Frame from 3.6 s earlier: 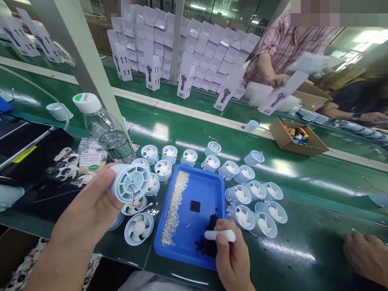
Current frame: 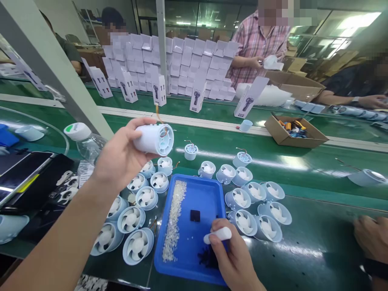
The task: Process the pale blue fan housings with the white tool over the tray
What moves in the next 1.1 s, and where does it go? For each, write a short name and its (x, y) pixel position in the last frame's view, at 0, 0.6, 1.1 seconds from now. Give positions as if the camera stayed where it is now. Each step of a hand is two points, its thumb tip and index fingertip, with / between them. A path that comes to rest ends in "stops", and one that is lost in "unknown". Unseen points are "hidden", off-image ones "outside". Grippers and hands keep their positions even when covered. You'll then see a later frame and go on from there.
white handheld tool: (218, 235) (209, 238) (217, 243)
pale blue fan housing: (155, 139) (140, 178) (143, 182)
left hand: (146, 128)/(160, 123) (129, 166)/(138, 164) (133, 170)/(141, 168)
right hand: (212, 234)/(209, 233) (205, 235)/(202, 234) (213, 242)/(211, 242)

